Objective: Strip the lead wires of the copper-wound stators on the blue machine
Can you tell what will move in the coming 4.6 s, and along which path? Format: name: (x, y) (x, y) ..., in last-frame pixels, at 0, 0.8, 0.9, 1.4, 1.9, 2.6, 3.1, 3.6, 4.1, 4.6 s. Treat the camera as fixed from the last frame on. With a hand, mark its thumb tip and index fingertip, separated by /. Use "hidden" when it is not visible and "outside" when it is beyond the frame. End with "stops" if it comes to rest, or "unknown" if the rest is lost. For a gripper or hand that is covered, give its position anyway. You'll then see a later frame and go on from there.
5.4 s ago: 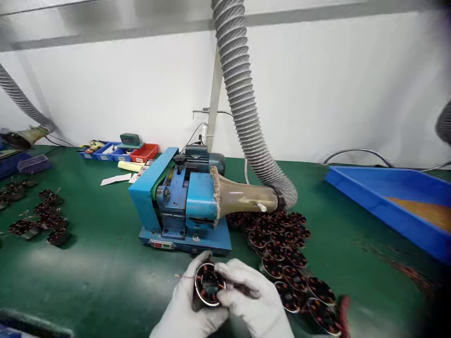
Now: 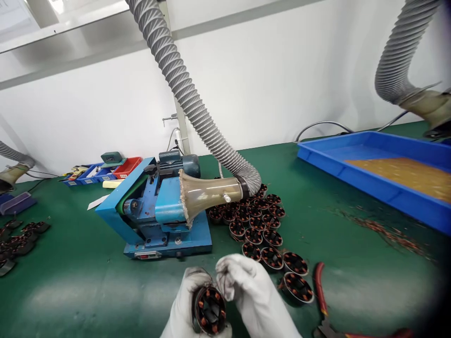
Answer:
copper-wound stator: (210, 310) (173, 256) (173, 251) (174, 237) (175, 246) (178, 286) (177, 289) (174, 272) (175, 237) (177, 278)
left hand: (221, 321)/(210, 282) (184, 257)/(171, 242) (181, 250)/(171, 238) (178, 236)/(172, 225) (183, 249)/(175, 235) (194, 304)/(183, 263) (195, 302)/(181, 263) (185, 275)/(176, 253) (180, 239)/(175, 227) (189, 290)/(180, 252)
right hand: (227, 260)/(224, 268) (168, 255)/(175, 241) (168, 246)/(173, 237) (173, 228)/(172, 226) (174, 238)/(174, 234) (187, 267)/(187, 254) (181, 274)/(182, 265) (179, 256)/(181, 245) (175, 230)/(173, 229) (180, 268)/(179, 258)

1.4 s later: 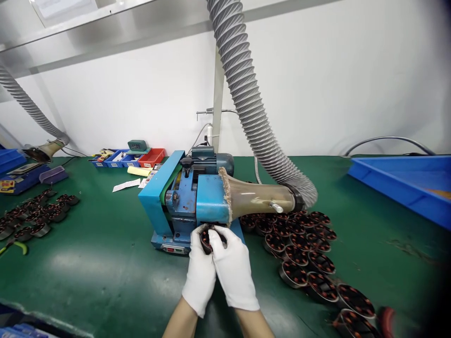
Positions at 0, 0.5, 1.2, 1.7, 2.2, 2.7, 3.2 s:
copper-wound stator: (212, 239) (214, 250) (224, 297) (230, 304) (220, 281) (214, 240) (222, 288)
left hand: (216, 240)/(207, 226) (221, 255)/(211, 237) (240, 322)/(224, 272) (248, 323)/(228, 273) (228, 286)/(217, 259) (218, 243)/(212, 228) (234, 305)/(221, 258)
right hand: (213, 230)/(209, 227) (214, 241)/(211, 236) (239, 279)/(233, 264) (239, 288)/(233, 276) (229, 265)/(227, 252) (215, 233)/(210, 230) (227, 278)/(222, 265)

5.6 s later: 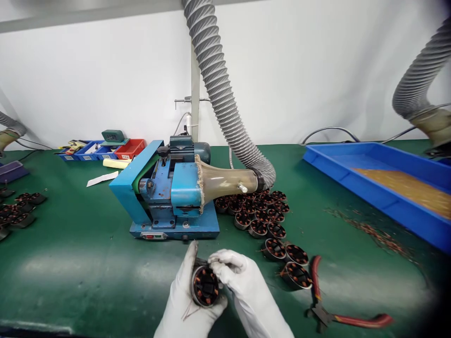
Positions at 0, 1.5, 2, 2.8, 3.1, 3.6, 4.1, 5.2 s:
copper-wound stator: (206, 285) (189, 223) (185, 261) (205, 297) (202, 285) (183, 239) (185, 219) (184, 242)
left hand: (222, 299)/(199, 246) (198, 228)/(190, 218) (207, 279)/(192, 242) (219, 316)/(209, 274) (210, 287)/(204, 257) (192, 237)/(183, 227) (193, 220)/(185, 211) (197, 243)/(184, 231)
right hand: (208, 268)/(211, 267) (191, 220)/(188, 218) (210, 261)/(207, 239) (245, 235)/(241, 251) (202, 247)/(203, 256) (184, 233)/(196, 218) (187, 212)/(185, 210) (189, 231)/(188, 228)

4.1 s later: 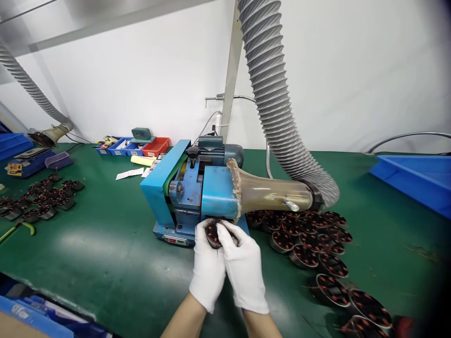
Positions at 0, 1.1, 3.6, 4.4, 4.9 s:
copper-wound stator: (218, 234) (217, 261) hidden hidden hidden
copper-wound stator: (304, 257) (304, 257) (246, 335) (222, 251) (221, 236)
left hand: (225, 235)/(215, 221) (230, 265)/(213, 245) unknown
right hand: (219, 224)/(215, 221) (221, 248)/(218, 242) (241, 313)/(238, 312) (221, 243)/(218, 233) (226, 235)/(219, 230)

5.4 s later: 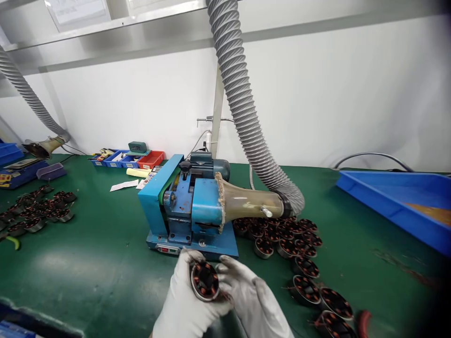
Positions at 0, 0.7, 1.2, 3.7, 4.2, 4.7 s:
copper-wound stator: (205, 281) (226, 302) (213, 279) hidden hidden hidden
copper-wound stator: (264, 248) (264, 248) (264, 248) (264, 248) (250, 280) (233, 328)
left hand: (223, 301)/(208, 257) (225, 305)/(221, 273) (223, 279)/(207, 256) unknown
right hand: (244, 279)/(225, 259) (226, 275)/(223, 274) (224, 262)/(224, 250) (264, 266)/(266, 252) (247, 291)/(244, 288) (230, 298)/(227, 290)

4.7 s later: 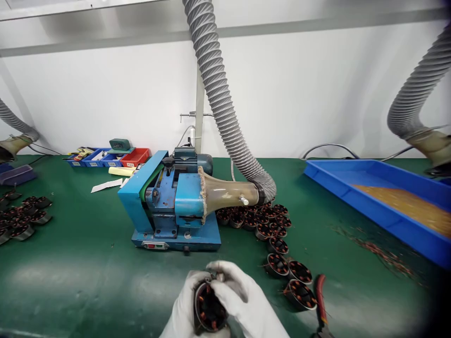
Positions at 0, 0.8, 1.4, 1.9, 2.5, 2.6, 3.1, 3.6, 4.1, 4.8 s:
copper-wound stator: (210, 306) (200, 294) (189, 230) (189, 252) (186, 258) (185, 267) (187, 277) (201, 293) (191, 253) (189, 252)
left hand: (230, 320)/(215, 280) (215, 295)/(201, 269) (195, 233)/(186, 224) (198, 249)/(189, 238) (196, 259)/(188, 243) (195, 272)/(186, 246) (205, 291)/(189, 251) (219, 315)/(206, 274) (201, 257)/(190, 242) (197, 244)/(192, 237)
right hand: (210, 281)/(208, 274) (240, 233)/(234, 244) (187, 225)/(186, 224) (191, 241)/(190, 238) (191, 248)/(186, 244) (190, 258)/(187, 249) (205, 290)/(202, 268) (202, 264)/(199, 259) (193, 246)/(190, 239) (193, 242)/(189, 239)

